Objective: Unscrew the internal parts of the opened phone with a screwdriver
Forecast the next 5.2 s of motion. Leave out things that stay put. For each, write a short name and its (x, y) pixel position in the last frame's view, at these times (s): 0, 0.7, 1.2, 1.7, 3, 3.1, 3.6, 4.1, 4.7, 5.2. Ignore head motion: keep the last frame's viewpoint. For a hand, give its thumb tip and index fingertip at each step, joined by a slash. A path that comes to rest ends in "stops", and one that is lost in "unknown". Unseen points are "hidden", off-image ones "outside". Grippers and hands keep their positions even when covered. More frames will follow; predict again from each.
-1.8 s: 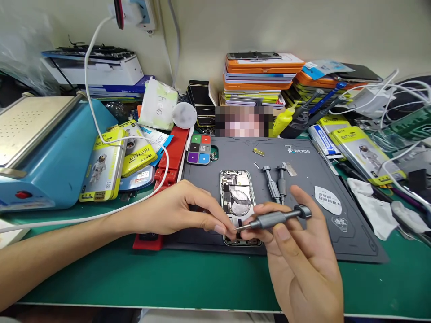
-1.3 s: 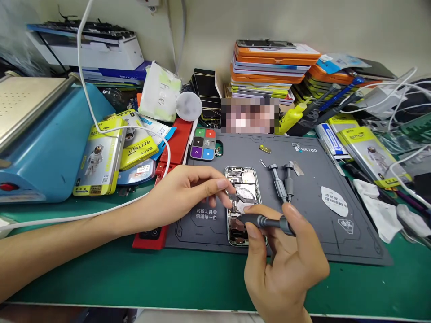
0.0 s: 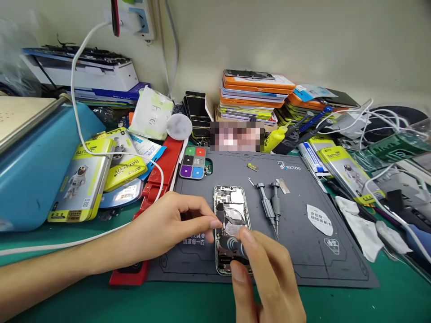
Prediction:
gray precision screwdriver: (233, 245) (237, 248) (235, 248) (237, 248) (241, 245) (241, 246) (244, 249) (283, 265) (276, 256) (279, 252)
left hand: (223, 221)/(215, 237) (223, 218)/(207, 240) (223, 219)/(207, 240) (224, 228)/(210, 242) (223, 228)/(215, 242) (223, 223)/(216, 241) (223, 232)/(218, 244) (223, 248)/(230, 244) (223, 253)/(230, 253) (222, 255)/(231, 253)
right hand: (246, 259)/(245, 231) (246, 263)/(244, 235) (245, 260)/(249, 236) (245, 260)/(253, 236) (238, 254)/(257, 228) (238, 254)/(257, 230) (236, 249)/(249, 232) (261, 263)/(325, 242) (265, 259)/(310, 232) (270, 255)/(307, 225)

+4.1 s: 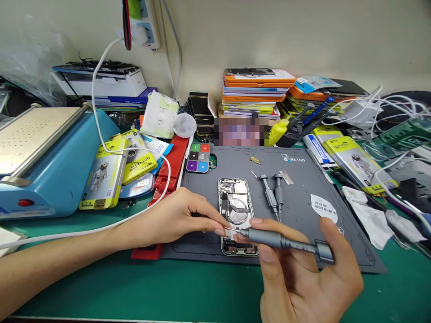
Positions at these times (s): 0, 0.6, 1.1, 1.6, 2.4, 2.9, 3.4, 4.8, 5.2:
gray precision screwdriver: (279, 240) (273, 233) (276, 231) (277, 229) (278, 228) (276, 229) stops
left hand: (227, 230)/(233, 228) (227, 234)/(233, 235) (226, 235)/(234, 234) (226, 230)/(238, 231) (225, 230)/(237, 232) (226, 234)/(238, 236) (226, 236)/(239, 240) stops
right hand: (261, 241)/(315, 217) (265, 238)/(303, 210) (269, 234)/(301, 205) (272, 233)/(303, 204) (272, 229)/(302, 204) (271, 229)/(296, 202) (272, 230)/(294, 202) (271, 230)/(294, 201) (270, 227)/(291, 199)

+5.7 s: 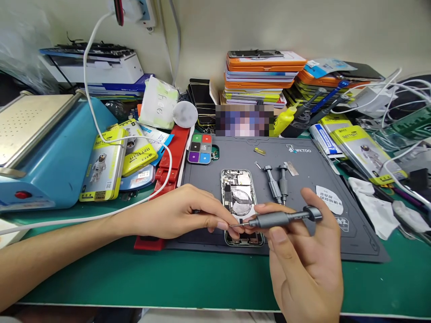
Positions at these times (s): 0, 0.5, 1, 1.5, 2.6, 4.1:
gray precision screwdriver: (281, 218) (282, 218) (283, 218) (280, 218) (277, 264) (250, 261)
left hand: (230, 226)/(247, 232) (232, 229)/(245, 233) (230, 226)/(244, 231) (232, 228)/(247, 236) (228, 198)/(233, 213) (223, 197)/(198, 211)
right hand: (279, 219)/(303, 190) (278, 221)/(304, 191) (279, 220)/(305, 193) (280, 220)/(300, 193) (252, 259)/(288, 246) (265, 267)/(244, 255)

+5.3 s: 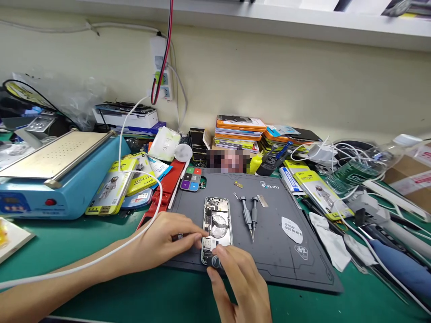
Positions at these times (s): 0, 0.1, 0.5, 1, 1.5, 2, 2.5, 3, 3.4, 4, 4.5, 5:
gray precision screwdriver: (215, 261) (214, 261) (215, 262) (258, 262) (245, 247) (241, 246) (241, 246) (239, 247) (239, 247) (244, 257) (248, 267) (239, 263)
left hand: (201, 235)/(208, 241) (200, 235)/(201, 259) (203, 232)/(178, 252) (205, 247)/(212, 252) (205, 258)/(219, 256) (206, 260)/(220, 260) (206, 260)/(219, 260) (205, 264)/(219, 263) (207, 271)/(220, 266) (196, 214)/(183, 237) (197, 219)/(185, 242) (199, 221)/(181, 243)
right hand: (219, 265)/(215, 247) (220, 266)/(214, 247) (220, 266)/(213, 248) (246, 259)/(280, 242) (238, 249)/(262, 223) (236, 248)/(256, 221) (235, 247)/(256, 221) (237, 247)/(255, 222) (242, 245)/(252, 220) unknown

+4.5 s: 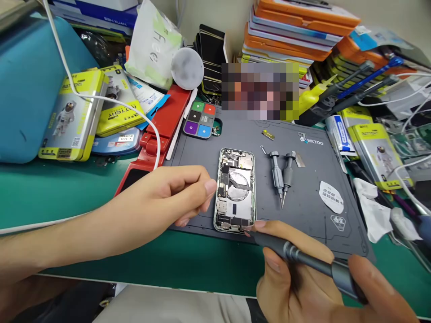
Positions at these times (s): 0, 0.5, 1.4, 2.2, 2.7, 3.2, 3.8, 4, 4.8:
gray precision screwdriver: (296, 256) (280, 247) (275, 242) (268, 248) (277, 251) (265, 249) (280, 256) (404, 301) (334, 232)
opened phone: (236, 191) (236, 191) (236, 191) (236, 191) (236, 191) (236, 191) (237, 194) (236, 193) (228, 186)
left hand: (218, 182)/(198, 213) (221, 186)/(192, 215) (221, 188)/(200, 218) (224, 188)/(204, 217) (227, 194)/(206, 220) (226, 211)/(229, 213) (223, 233)/(251, 195) (238, 250)/(269, 203) (209, 218)/(256, 201)
right hand: (259, 245)/(268, 227) (245, 251)/(261, 236) (280, 248)/(281, 240) (280, 250)/(310, 249) (257, 263)/(275, 233) (277, 260)/(293, 252) (267, 249)/(296, 261) unknown

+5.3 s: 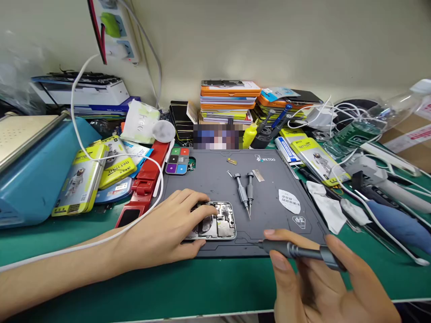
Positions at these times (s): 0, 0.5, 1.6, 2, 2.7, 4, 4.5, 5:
gray precision screwdriver: (296, 251) (241, 227) (232, 229) (262, 239) (246, 229) (243, 226) (253, 238) (259, 240)
left hand: (199, 235)/(215, 217) (195, 237)/(218, 228) (216, 231)/(219, 223) (214, 233)/(215, 238) (214, 240)/(214, 242) (214, 227)/(211, 231) (215, 232)/(216, 236) (215, 239)/(217, 241)
right hand: (270, 240)/(302, 226) (238, 232)/(241, 211) (231, 240)/(235, 218) (246, 242)/(271, 216) (239, 237)/(244, 214) (235, 232)/(249, 205) (246, 242)/(268, 214) (253, 238)/(269, 207)

